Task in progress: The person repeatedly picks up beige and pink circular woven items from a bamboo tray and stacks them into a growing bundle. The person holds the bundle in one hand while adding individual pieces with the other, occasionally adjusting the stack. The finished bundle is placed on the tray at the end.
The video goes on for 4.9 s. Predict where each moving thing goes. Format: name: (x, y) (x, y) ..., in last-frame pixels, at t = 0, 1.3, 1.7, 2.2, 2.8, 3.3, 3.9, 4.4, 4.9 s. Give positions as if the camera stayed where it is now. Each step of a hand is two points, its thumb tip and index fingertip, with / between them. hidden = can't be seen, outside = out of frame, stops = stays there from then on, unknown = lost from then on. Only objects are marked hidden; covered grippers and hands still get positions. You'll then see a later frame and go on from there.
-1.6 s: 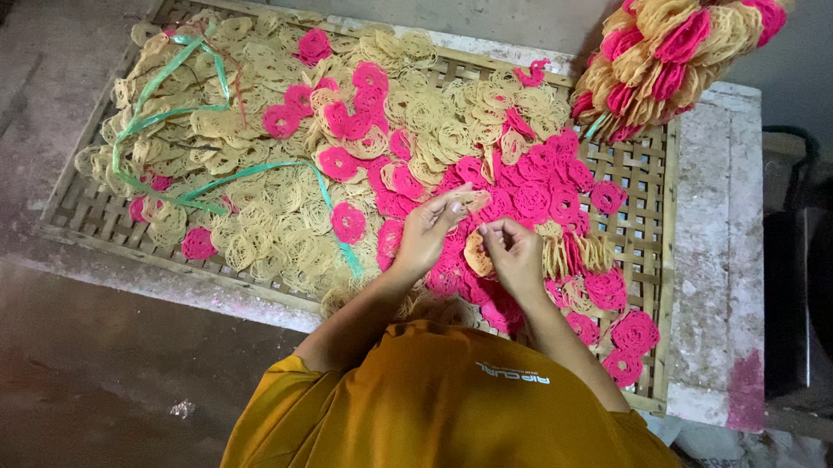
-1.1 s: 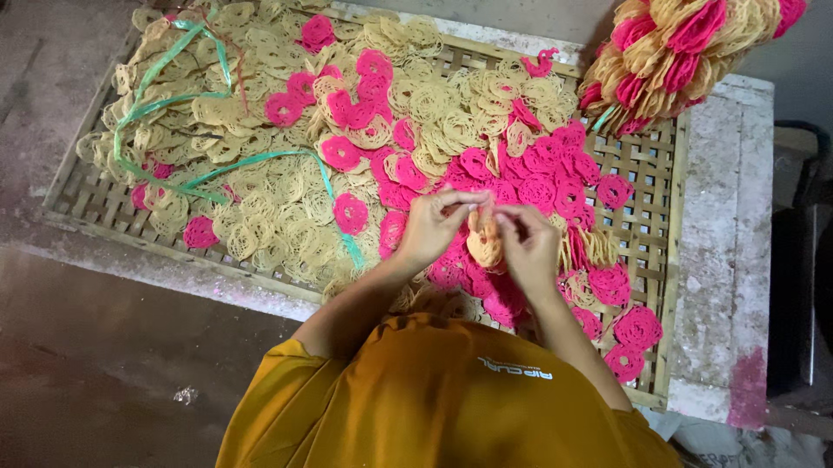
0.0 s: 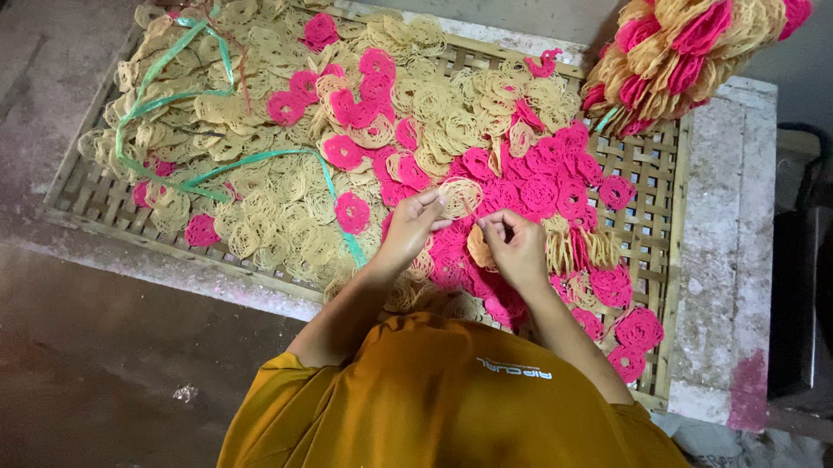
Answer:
beige woven disc: (459, 198) (486, 236) (488, 241) hidden hidden hidden hidden hidden hidden
beige woven disc: hidden hidden (420, 161) (465, 191) (482, 204) (485, 234) (485, 239) hidden hidden
beige woven disc: hidden hidden hidden hidden hidden hidden (438, 165) (466, 192) (481, 208)
left hand: (443, 196)/(455, 189) (496, 222)/(506, 218) (428, 163)/(433, 158) (446, 185)/(450, 187) (467, 207)/(469, 205) (484, 218)/(488, 212) (431, 161)/(434, 158) (453, 194)/(462, 187) (477, 205)/(482, 192)
right hand: (483, 221)/(483, 226) (497, 226)/(493, 213) (499, 226)/(493, 227) (481, 219)/(474, 218) (482, 214)/(477, 220) (508, 224)/(505, 210) (497, 223)/(491, 219) (484, 212)/(480, 217) (495, 213)/(490, 209)

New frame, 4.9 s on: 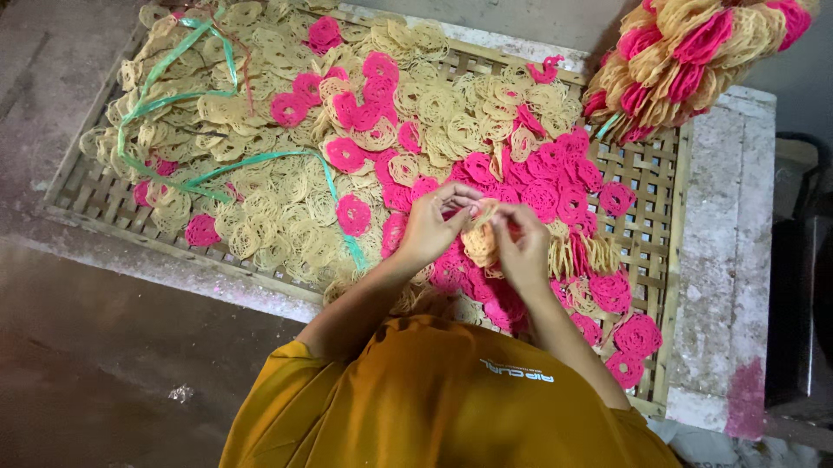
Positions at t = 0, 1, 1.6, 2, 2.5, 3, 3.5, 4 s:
beige woven disc: (482, 212) (477, 247) hidden hidden hidden hidden hidden hidden
pink woven disc: hidden (434, 191) (477, 204) (488, 215) (482, 235) (476, 240) hidden hidden
pink woven disc: (344, 153) (344, 153) (344, 153) (344, 153) (344, 153) (397, 157) (471, 201) (474, 217)
left hand: (477, 209)/(482, 196) (431, 191)/(430, 191) (458, 215)/(467, 195) (468, 216)/(477, 210) (415, 170)/(420, 162) (384, 160)/(393, 154) (455, 206)/(465, 186) (462, 210)/(470, 207)
right hand: (495, 217)/(490, 214) (482, 229)/(479, 227) (475, 219)/(477, 224) (487, 224)/(484, 222) (491, 226)/(485, 224) (480, 225)/(472, 218) (477, 217)/(472, 220) (493, 216)/(487, 200)

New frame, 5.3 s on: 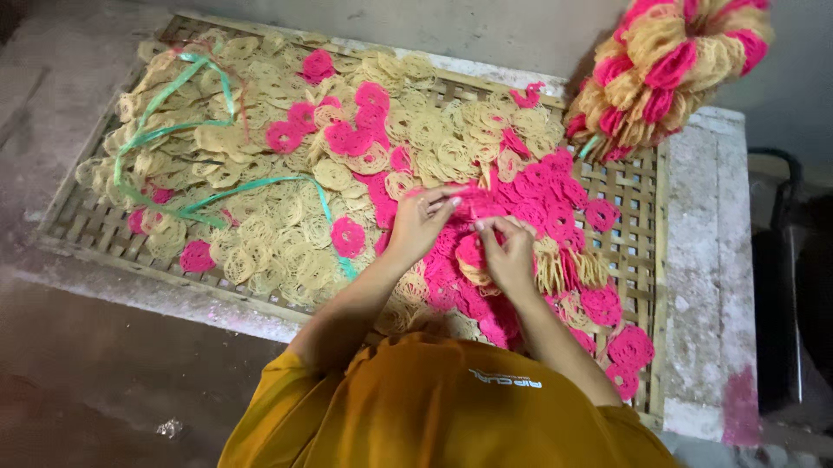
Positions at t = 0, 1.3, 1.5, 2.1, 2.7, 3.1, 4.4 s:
string of beige and pink woven discs: (547, 266) (584, 261) (583, 267) (554, 268) (557, 262) stops
pink woven disc: (475, 204) (578, 237) (538, 244) hidden hidden hidden hidden
beige woven disc: hidden hidden hidden hidden hidden (447, 167) (481, 247)
left hand: (458, 204)/(466, 188) (571, 203)/(576, 204) (547, 201)/(550, 202) (440, 260)/(442, 259) (447, 177)/(456, 168) (446, 166)/(447, 152) (469, 246)/(475, 239)
right hand: (480, 225)/(476, 227) (649, 269)/(641, 272) (677, 266)/(667, 269) (637, 255)/(636, 247) (498, 259)/(489, 250) (496, 249)/(492, 238) (486, 254)/(482, 245)

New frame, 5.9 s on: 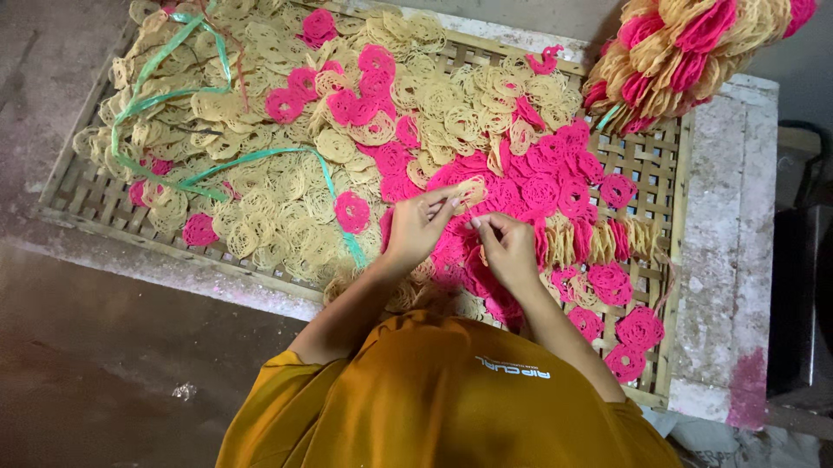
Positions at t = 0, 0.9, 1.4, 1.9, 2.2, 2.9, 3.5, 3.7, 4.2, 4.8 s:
beige woven disc: (469, 194) (489, 241) hidden hidden hidden hidden hidden hidden hidden hidden
beige woven disc: hidden (419, 260) (441, 213) (451, 214) (466, 218) (484, 238) hidden hidden hidden hidden
beige woven disc: hidden hidden hidden hidden hidden (418, 173) (457, 192) (459, 193) (484, 208) (486, 231)
left hand: (457, 202)/(466, 185) (428, 266)/(431, 242) (432, 208)/(443, 196) (441, 217)/(451, 200) (456, 219)/(470, 206) (406, 171)/(421, 163) (441, 194)/(446, 189) (445, 198)/(450, 189) (465, 217)/(476, 209) (414, 245)/(446, 225)
right hand: (478, 222)/(472, 222) (491, 224)/(486, 217) (466, 232)/(465, 229) (464, 228)/(468, 226) (467, 230)/(469, 226) (501, 222)/(493, 222) (475, 222)/(473, 220) (479, 218)/(476, 219) (483, 220)/(479, 212) (505, 216)/(499, 217)

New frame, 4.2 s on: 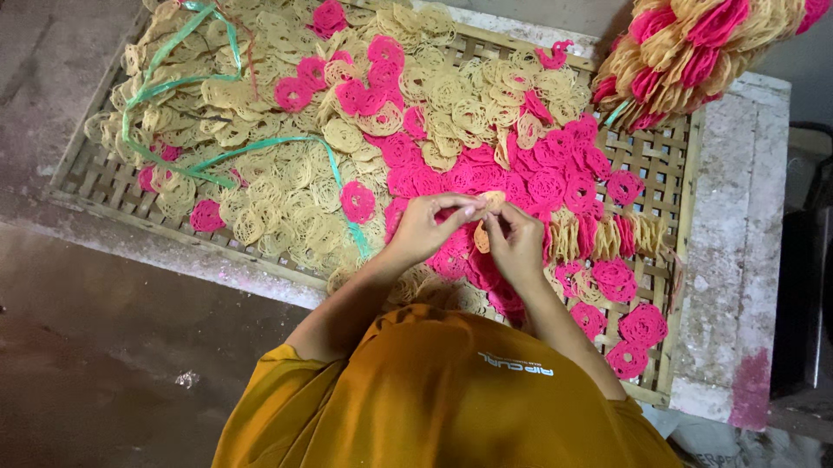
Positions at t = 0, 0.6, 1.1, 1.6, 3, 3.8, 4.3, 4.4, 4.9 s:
beige woven disc: (489, 203) (490, 226) hidden hidden hidden hidden hidden hidden hidden
beige woven disc: hidden hidden (429, 198) (467, 199) (483, 228) hidden hidden hidden hidden
beige woven disc: hidden hidden hidden hidden (420, 215) (438, 198) (454, 200) (459, 202) (476, 211)
left hand: (470, 211)/(480, 203) (418, 239)/(450, 219) (416, 193)/(426, 195) (452, 203)/(463, 191) (406, 223)/(416, 208) (420, 193)/(427, 193) (438, 195)/(441, 196) (443, 201)/(445, 198) (469, 209)/(474, 200)
right hand: (487, 215)/(484, 206) (510, 211)/(504, 212) (471, 222)/(469, 226) (473, 216)/(475, 215) (498, 213)/(495, 213) (467, 222)/(468, 222) (473, 218)/(473, 217) (472, 217)/(472, 218) (487, 217)/(485, 211)

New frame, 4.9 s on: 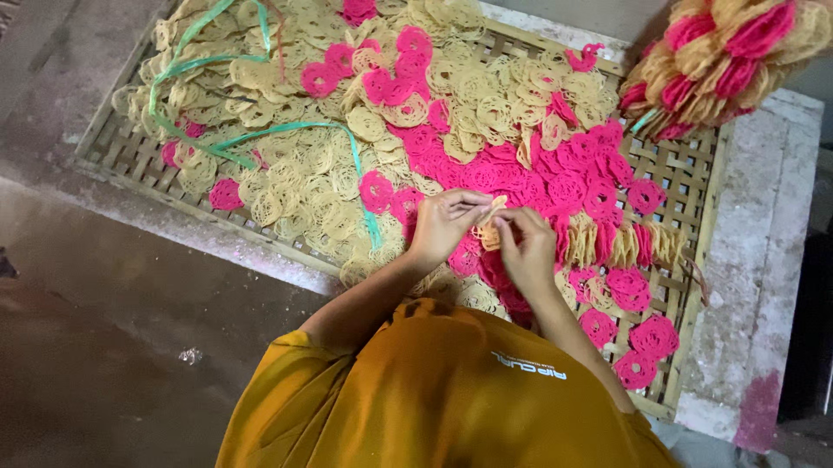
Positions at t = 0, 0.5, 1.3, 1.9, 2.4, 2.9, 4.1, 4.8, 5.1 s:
beige woven disc: hidden (434, 199) (464, 189) (485, 209) (500, 227) hidden hidden hidden hidden
pink woven disc: hidden hidden hidden hidden hidden (466, 188) (477, 195) (491, 211) (490, 221)
left hand: (485, 209)/(491, 200) (422, 155)/(429, 148) (454, 186)/(455, 188) (477, 205)/(485, 197) (467, 203)/(487, 194) (456, 187)/(462, 182) (467, 196)/(472, 187) (488, 196)/(496, 195) (489, 193)/(499, 164)
right hand: (503, 218)/(501, 212) (513, 222)/(507, 212) (477, 209)/(479, 209) (496, 215)/(488, 209) (519, 211)/(514, 207) (501, 218)/(499, 219) (500, 207)/(498, 211) (521, 200)/(520, 186) (507, 208)/(502, 204)

